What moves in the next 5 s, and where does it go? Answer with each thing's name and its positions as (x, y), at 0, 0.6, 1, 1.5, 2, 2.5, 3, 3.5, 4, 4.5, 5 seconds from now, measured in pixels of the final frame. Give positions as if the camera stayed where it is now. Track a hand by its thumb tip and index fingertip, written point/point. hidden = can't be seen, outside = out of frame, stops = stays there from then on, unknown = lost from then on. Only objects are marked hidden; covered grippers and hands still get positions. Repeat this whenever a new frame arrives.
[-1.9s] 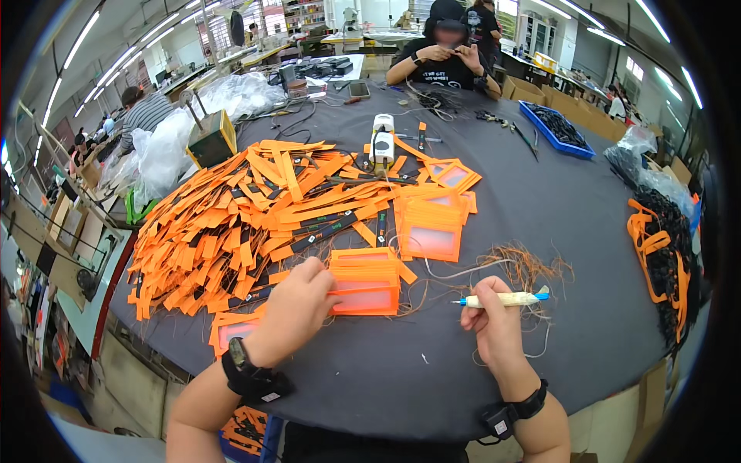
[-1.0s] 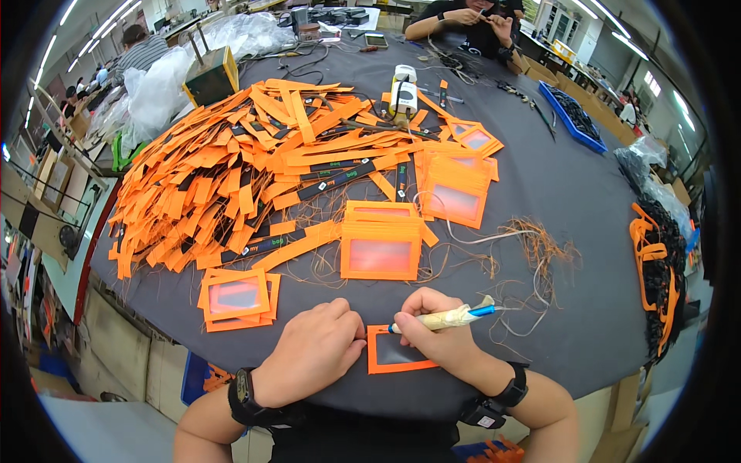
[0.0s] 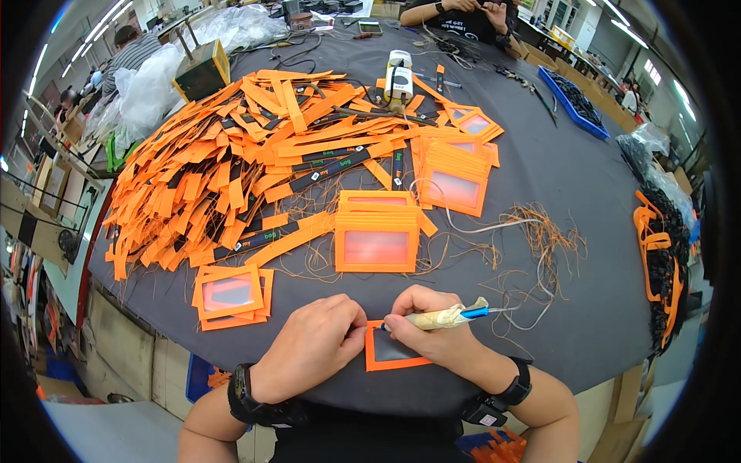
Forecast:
tape-wrapped blue heat pen: (437, 319) (511, 275) (499, 293) (444, 329) (548, 274) (531, 288) (493, 309) (497, 333) (494, 331) (497, 330) (508, 311)
orange card holder with clear window: (402, 345) (405, 342) (392, 324) (387, 324) (391, 321) (411, 305) (426, 315) (418, 310) (419, 310) (419, 310) (423, 316)
left hand: (360, 332)/(355, 326) (375, 349)/(360, 327) (334, 358)/(338, 336) (349, 359)/(356, 333) (369, 328)/(365, 298) (408, 303)/(384, 295) (422, 315)/(432, 288) (417, 314)/(439, 281) (419, 314)/(439, 284) (419, 312)/(439, 280) (421, 302)/(437, 289)
right hand: (389, 319)/(399, 321) (491, 255)/(484, 267) (462, 285)/(461, 292) (398, 332)/(409, 329) (535, 254)/(525, 267) (502, 257)/(489, 250) (457, 289)/(469, 267) (455, 318)/(471, 302) (450, 315)/(467, 299) (456, 311)/(472, 295) (470, 299)/(481, 284)

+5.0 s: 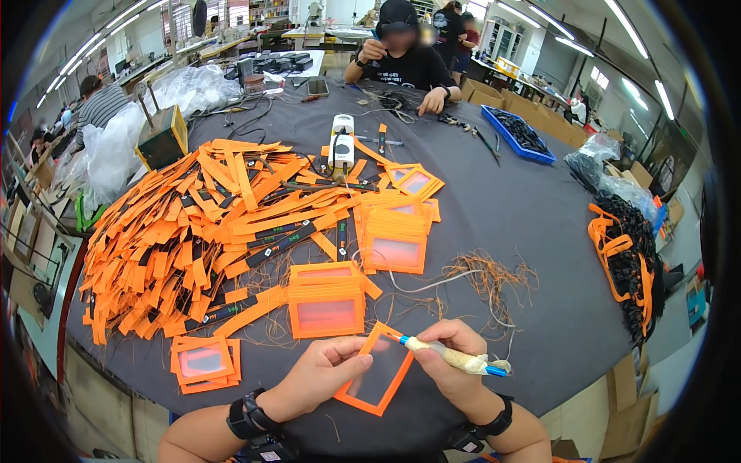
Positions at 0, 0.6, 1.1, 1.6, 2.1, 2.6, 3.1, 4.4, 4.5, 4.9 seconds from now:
tape-wrapped blue heat pen: (452, 357) (437, 384) (420, 384) (418, 382) (417, 381) (416, 382) (456, 335) (449, 338) stops
orange card holder with clear window: (376, 369) (375, 343) (371, 338) (373, 339) (375, 339) (374, 340) (367, 330) stops
left hand: (371, 359)/(386, 345) (364, 339)/(373, 333) (367, 340)/(370, 336) (370, 340)/(372, 336) (371, 341)/(372, 335) (371, 340)/(373, 336) (357, 328)/(363, 326) stops
right hand: (414, 351)/(423, 338) (397, 380)/(401, 373) (378, 386)/(384, 375) (376, 384)/(382, 374) (375, 384)/(382, 374) (376, 385)/(381, 376) (438, 320)/(439, 333) (425, 327)/(427, 336) stops

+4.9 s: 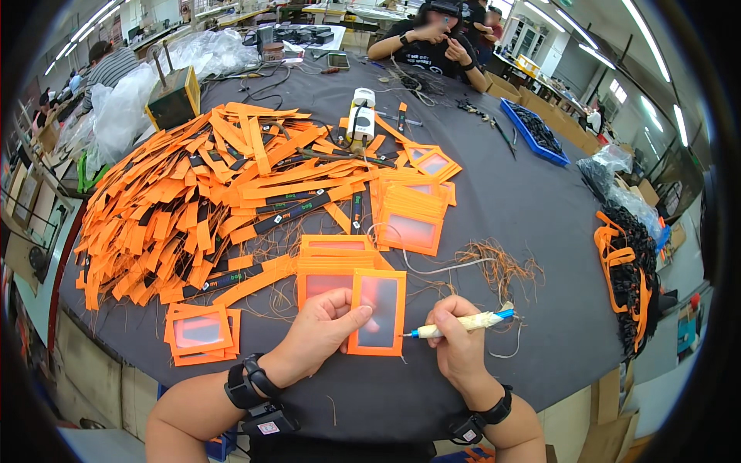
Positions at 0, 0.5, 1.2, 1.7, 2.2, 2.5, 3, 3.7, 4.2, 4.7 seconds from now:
tape-wrapped blue heat pen: (460, 324) (459, 324) (459, 325) (459, 327) (458, 328) (487, 307) (496, 300) (503, 300) (498, 299) (491, 312)
orange card holder with clear window: (377, 313) (378, 311) (377, 312) (377, 312) (377, 311) (378, 311) (184, 312) (192, 318) stops
orange card holder with clear window: (333, 289) (333, 289) (333, 289) (333, 289) (333, 289) (333, 289) (333, 289) (339, 288) (336, 284) (405, 304)
left hand: (369, 307)/(374, 309) (370, 307)/(374, 309) (369, 307)/(373, 309) (369, 306)/(375, 308) (370, 306)/(374, 308) (370, 309)/(375, 308) (183, 338)/(185, 315) (313, 299)/(305, 264) (308, 290)/(295, 269) (355, 318)/(360, 319)
right hand: (438, 310)/(437, 320) (438, 311)/(437, 321) (437, 315)/(436, 323) (435, 317)/(435, 327) (433, 318)/(435, 330) (473, 292)/(471, 304) (489, 280)/(485, 295) (493, 278)/(487, 291) (491, 277)/(481, 288) (458, 300)/(470, 278)

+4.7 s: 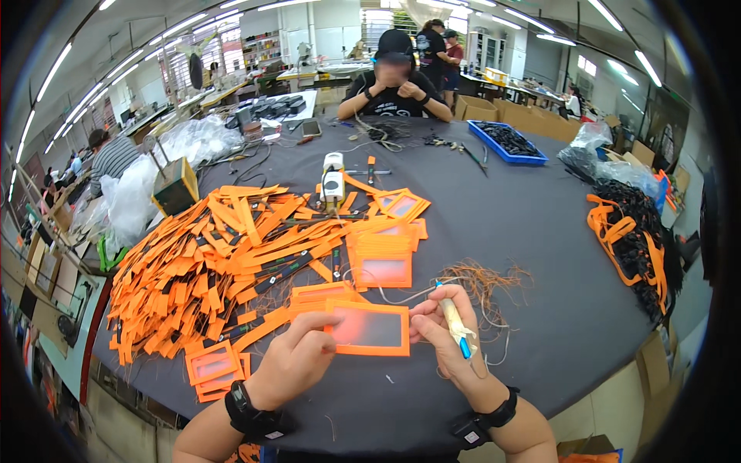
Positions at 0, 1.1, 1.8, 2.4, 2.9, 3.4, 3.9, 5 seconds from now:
tape-wrapped blue heat pen: (455, 324) (437, 326) (433, 326) (438, 323) (422, 343) (423, 342) (422, 341) (441, 331)
orange card holder with clear window: (368, 329) (358, 367) (360, 371) (362, 373) (362, 384) (363, 385) (364, 385) (377, 374)
left hand: (330, 345)/(329, 343) (356, 351)/(370, 346) (360, 355)/(372, 353) (366, 357)/(373, 356) (378, 370)/(376, 366) (377, 371)/(380, 366) (377, 374)/(380, 364) (372, 366)/(383, 362)
right hand: (419, 318)/(430, 298) (425, 317)/(412, 319) (420, 318)/(414, 323) (430, 315)/(423, 321) (398, 340)/(399, 340) (399, 340)/(401, 340) (399, 340)/(401, 340) (421, 325)/(412, 326)

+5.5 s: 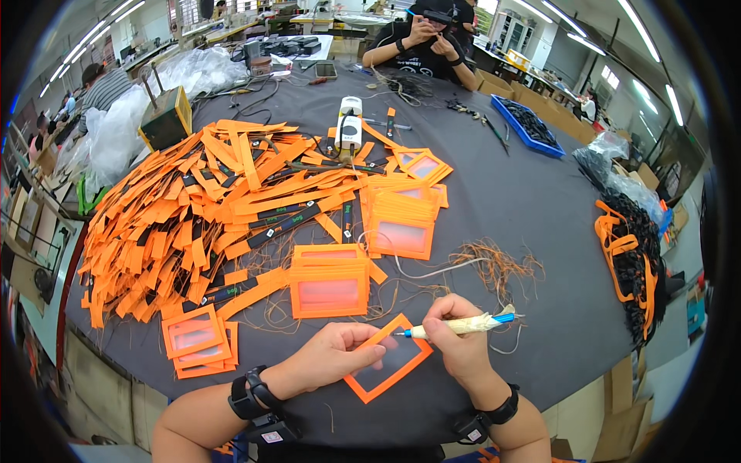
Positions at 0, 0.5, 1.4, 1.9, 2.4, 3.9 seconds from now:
tape-wrapped blue heat pen: (459, 326) (459, 325) (472, 320) (471, 321) (502, 306) (433, 372)
orange card holder with clear window: (387, 358) (386, 359) (387, 360) (387, 359) (359, 346) (346, 377)
left hand: (385, 351)/(395, 346) (386, 351)/(396, 347) (385, 353)/(394, 348) (385, 353)/(394, 348) (345, 372)/(363, 345) (368, 366)/(359, 367)
right hand: (425, 321)/(430, 324) (427, 320)/(432, 322) (442, 310)/(446, 316) (439, 312)/(443, 316) (503, 290)/(476, 286) (388, 374)/(395, 370)

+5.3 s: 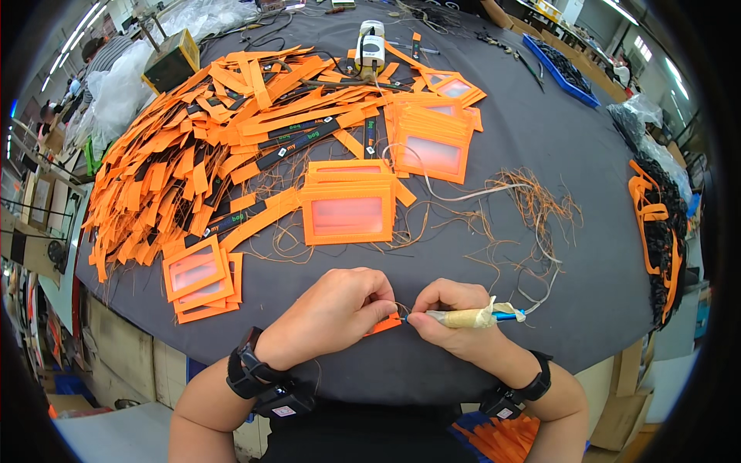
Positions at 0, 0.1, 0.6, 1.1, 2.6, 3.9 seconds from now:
tape-wrapped blue heat pen: (465, 317) (466, 318) (467, 317) (481, 300) (470, 309) (519, 271)
orange card holder with clear window: (364, 318) (364, 318) (364, 318) (354, 316) (358, 306) (211, 257)
left hand: (391, 302)/(383, 305) (392, 302)/(383, 305) (392, 306)/(384, 304) (384, 290)/(378, 294) (360, 335)/(354, 291) (210, 268)/(208, 256)
right hand: (411, 319)/(421, 313) (410, 319)/(420, 314) (411, 320)/(421, 313) (426, 300)/(432, 301) (427, 305)/(426, 304) (507, 246)/(495, 259)

